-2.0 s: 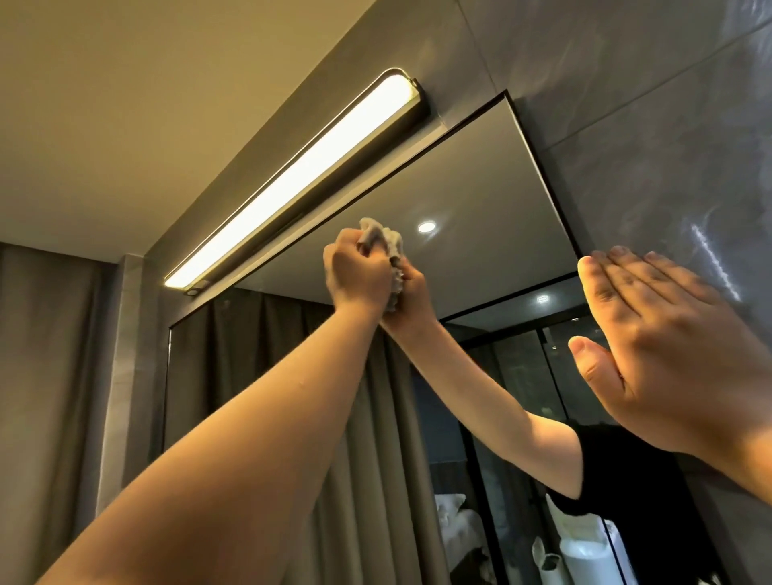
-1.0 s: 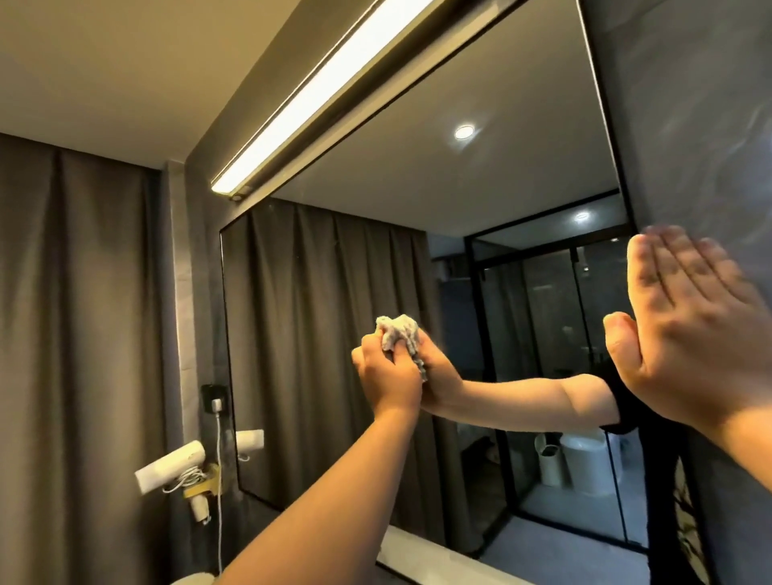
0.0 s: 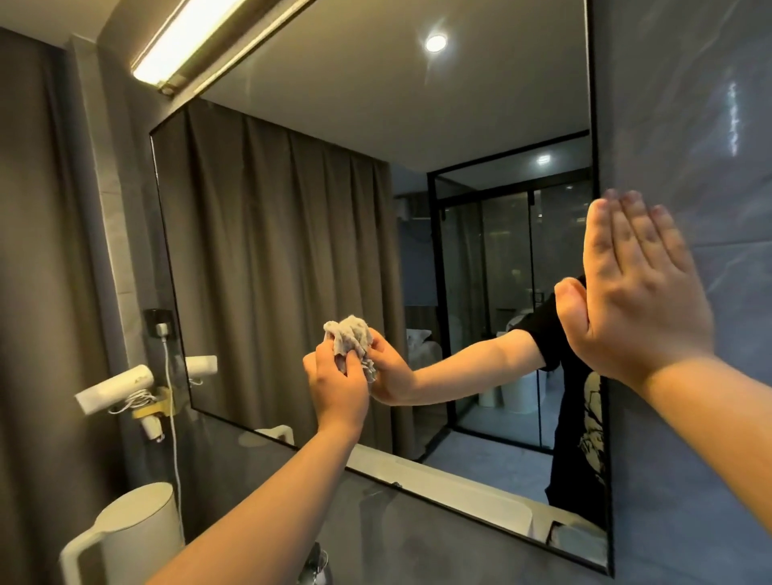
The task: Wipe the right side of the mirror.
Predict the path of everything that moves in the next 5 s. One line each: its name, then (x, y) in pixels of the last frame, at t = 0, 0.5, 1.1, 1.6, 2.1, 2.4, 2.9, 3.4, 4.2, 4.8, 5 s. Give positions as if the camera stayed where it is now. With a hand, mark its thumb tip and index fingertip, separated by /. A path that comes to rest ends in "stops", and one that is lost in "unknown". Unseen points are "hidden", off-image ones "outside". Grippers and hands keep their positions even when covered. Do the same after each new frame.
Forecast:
gray dotted cloth: (349, 340) (320, 405) (430, 356) (336, 302) (358, 270) (444, 302) (467, 386) (392, 399) (400, 443) (299, 420) (292, 422)
left hand: (348, 348)/(340, 339) (317, 403)/(311, 404) (434, 362)/(425, 349) (335, 303)/(331, 302) (353, 271)/(348, 272) (446, 310)/(439, 300) (471, 394)/(464, 377) (387, 404)/(382, 401) (398, 452)/(391, 445) (293, 430)/(294, 431) (294, 431)/(293, 428)
right hand: (570, 276)/(605, 195) (566, 279)/(607, 200) (567, 279)/(608, 200) (566, 279)/(608, 200) (566, 280)/(607, 202) (565, 281)/(606, 202) (573, 357)/(609, 276) (568, 356)/(604, 274) stops

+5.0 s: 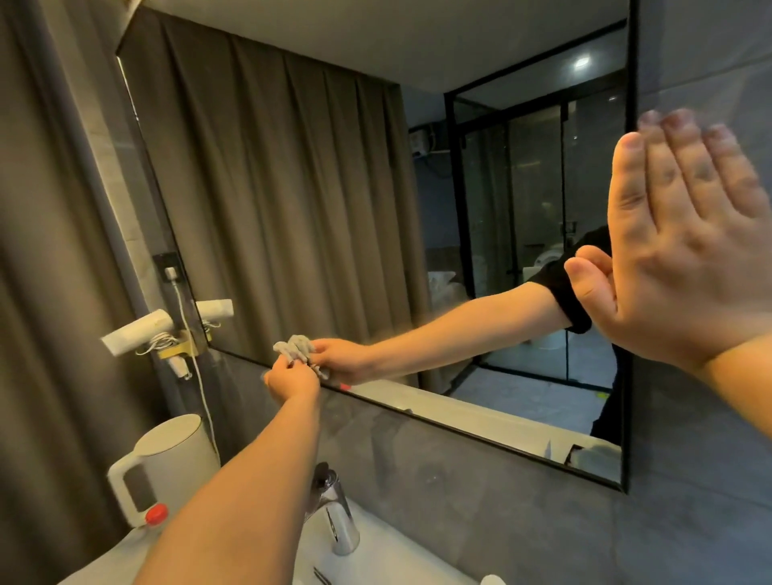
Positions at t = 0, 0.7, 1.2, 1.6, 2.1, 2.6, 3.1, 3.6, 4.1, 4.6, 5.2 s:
gray dotted cloth: (294, 352) (342, 377) (306, 363) (367, 380) (317, 322) (438, 326) (479, 339) hidden hidden hidden hidden
left hand: (297, 361)/(297, 358) (341, 384)/(340, 388) (306, 366)/(307, 365) (367, 384)/(365, 387) (314, 320)/(309, 321) (435, 325)/(430, 334) (468, 340)/(461, 354) unknown
right hand: (574, 246)/(640, 122) (581, 241)/(632, 124) (578, 243)/(643, 121) (573, 246)/(636, 125) (384, 352)/(389, 302) (589, 242)/(661, 120) (616, 289)/(642, 190) unknown

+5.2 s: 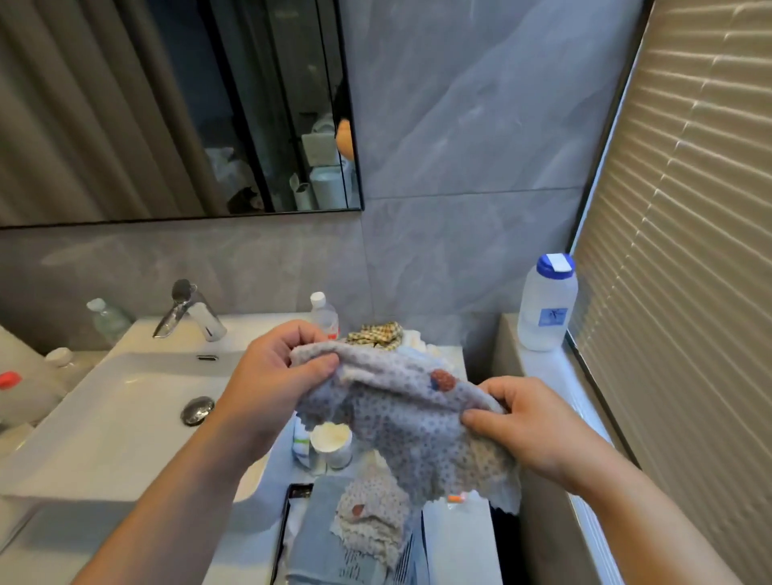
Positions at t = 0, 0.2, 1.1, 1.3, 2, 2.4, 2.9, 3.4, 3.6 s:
gray dotted cloth: (408, 417) (404, 433) (379, 440) (377, 419) (374, 418) (379, 437) (356, 484) (375, 509) (378, 514)
left hand: (340, 363)/(331, 358) (329, 369)/(327, 352) (339, 389)/(400, 418) (333, 389)/(374, 380) (348, 398)/(328, 321) (347, 412)/(353, 386) (342, 423)/(338, 427) (353, 496)/(328, 464) (380, 543)/(363, 471)
right hand: (462, 420)/(473, 426) (468, 439)/(486, 443) (420, 384)/(389, 365) (408, 408)/(396, 365) (408, 413)/(396, 404) (417, 432)/(414, 401) (369, 466)/(369, 452) (398, 499)/(410, 487) (393, 515)/(394, 467)

